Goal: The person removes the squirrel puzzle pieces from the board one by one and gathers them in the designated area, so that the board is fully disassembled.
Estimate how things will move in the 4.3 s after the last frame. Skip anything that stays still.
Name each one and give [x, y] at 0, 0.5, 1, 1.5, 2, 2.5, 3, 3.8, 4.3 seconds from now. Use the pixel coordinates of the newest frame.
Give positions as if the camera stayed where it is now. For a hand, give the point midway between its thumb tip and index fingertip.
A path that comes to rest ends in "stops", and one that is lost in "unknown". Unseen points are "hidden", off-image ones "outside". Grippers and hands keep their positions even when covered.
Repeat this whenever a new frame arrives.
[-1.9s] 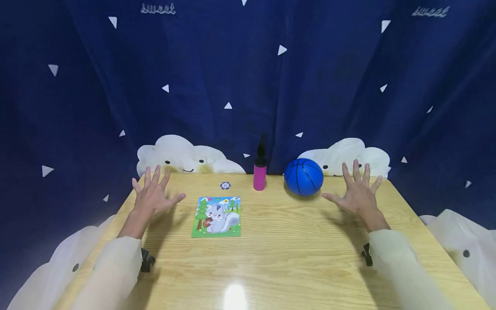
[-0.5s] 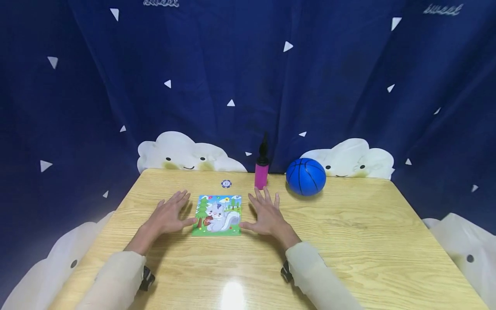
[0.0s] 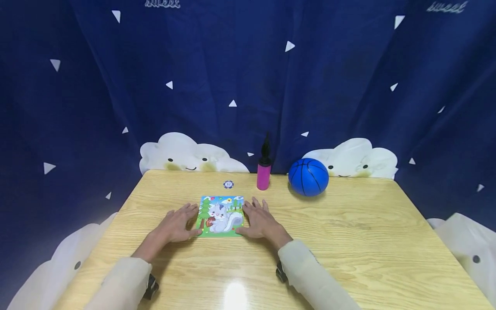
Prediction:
squirrel puzzle board: [221, 216] [222, 217] [234, 221] [250, 228] [259, 233] stops
puzzle piece with sun and treetops: [237, 202] [238, 203] [249, 207] [266, 213] [274, 217] stops
puzzle piece with sky and squirrel ears: [223, 201] [224, 202] [235, 206] [251, 211] [259, 216] stops
puzzle piece with green pine tree: [208, 203] [209, 204] [220, 208] [236, 213] [244, 217] stops
puzzle piece with white squirrel tail: [236, 215] [237, 216] [250, 221] [267, 228] [275, 233] stops
puzzle piece with white squirrel face: [221, 214] [222, 215] [234, 220] [250, 227] [259, 232] stops
puzzle piece with tree and acorn: [206, 215] [207, 216] [219, 221] [236, 227] [243, 232] hidden hidden hidden hidden
left hand: [202, 219] [204, 222] [215, 228] [231, 235] [238, 241] [250, 238] [269, 239] unknown
right hand: [240, 218] [243, 220] [254, 226] [272, 232] [281, 238] [280, 229] [278, 221] stops

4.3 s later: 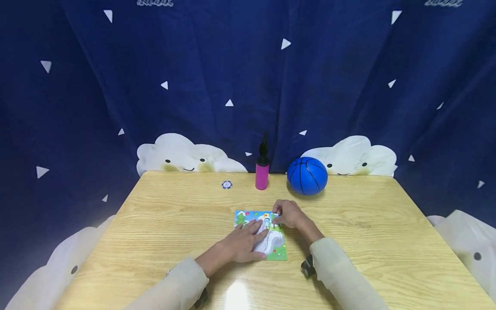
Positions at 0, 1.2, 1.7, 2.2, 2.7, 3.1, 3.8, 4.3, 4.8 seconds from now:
puzzle piece with sun and treetops: [274, 219] [319, 218] [335, 224] stops
right hand: [276, 218] [325, 211] [339, 218] [338, 217] [305, 212] [278, 212] [265, 216] stops

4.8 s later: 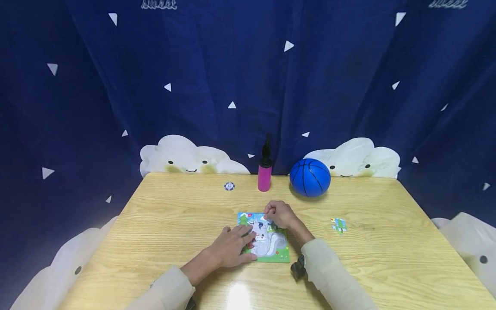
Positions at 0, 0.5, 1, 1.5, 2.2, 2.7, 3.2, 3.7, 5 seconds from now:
puzzle piece with sky and squirrel ears: [261, 220] [277, 218] [304, 219] [316, 223] [320, 223] stops
puzzle piece with green pine tree: [245, 220] [245, 220] [245, 220] [245, 220] [245, 220] [245, 220] [245, 220] [245, 220] [275, 219]
right hand: [268, 215] [285, 212] [311, 214] [323, 218] [315, 214] [282, 214] [260, 218] [253, 219] [283, 212]

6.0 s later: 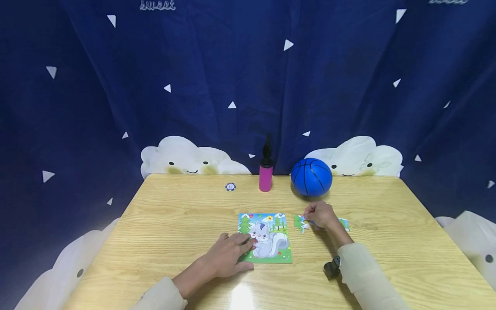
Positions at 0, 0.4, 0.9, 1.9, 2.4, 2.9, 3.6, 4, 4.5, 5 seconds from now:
puzzle piece with white squirrel tail: [281, 237] [281, 237] [281, 237] [280, 237] [278, 236] [296, 232] [330, 242] [342, 245] stops
left hand: [257, 252] [257, 251] [266, 253] [276, 259] stops
right hand: [308, 218] [308, 215] [293, 224] [283, 230] [284, 227] [304, 226] [338, 236] [352, 238] [355, 238] [343, 232]

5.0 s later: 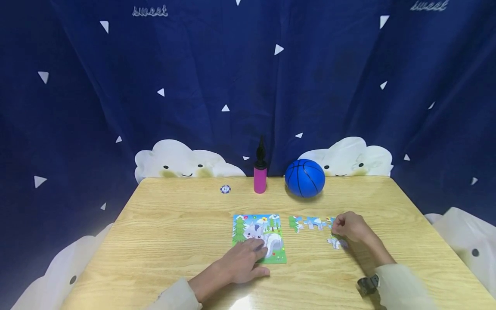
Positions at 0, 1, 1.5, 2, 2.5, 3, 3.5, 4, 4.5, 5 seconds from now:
puzzle piece with white squirrel face: [257, 235] [257, 235] [257, 237] [257, 237] [269, 235] [294, 235] [311, 239] [318, 243] stops
left hand: [271, 259] [256, 257] stops
right hand: [336, 231] [267, 227] [258, 227] [259, 225] [272, 222] [296, 222] [313, 226] [318, 230] [320, 228] [295, 221]

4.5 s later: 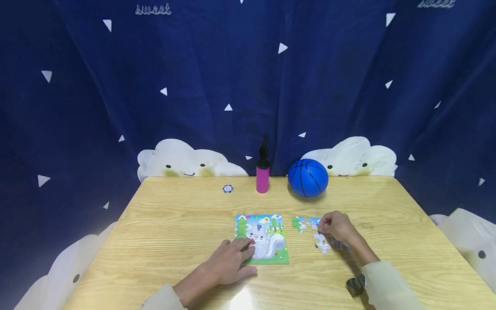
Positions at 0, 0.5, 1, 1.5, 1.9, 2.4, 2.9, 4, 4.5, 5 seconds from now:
puzzle piece with tree and acorn: [243, 235] [243, 235] [243, 235] [243, 235] [244, 238] [248, 235] [273, 235] [302, 241] stops
left hand: [258, 258] [259, 259] [256, 261] [253, 266] [252, 266] [252, 266] [252, 266] [252, 266] [254, 265] [261, 267]
right hand: [323, 228] [298, 221] [266, 226] [253, 232] [252, 232] [256, 228] [281, 228] [310, 237] [303, 235] [282, 239]

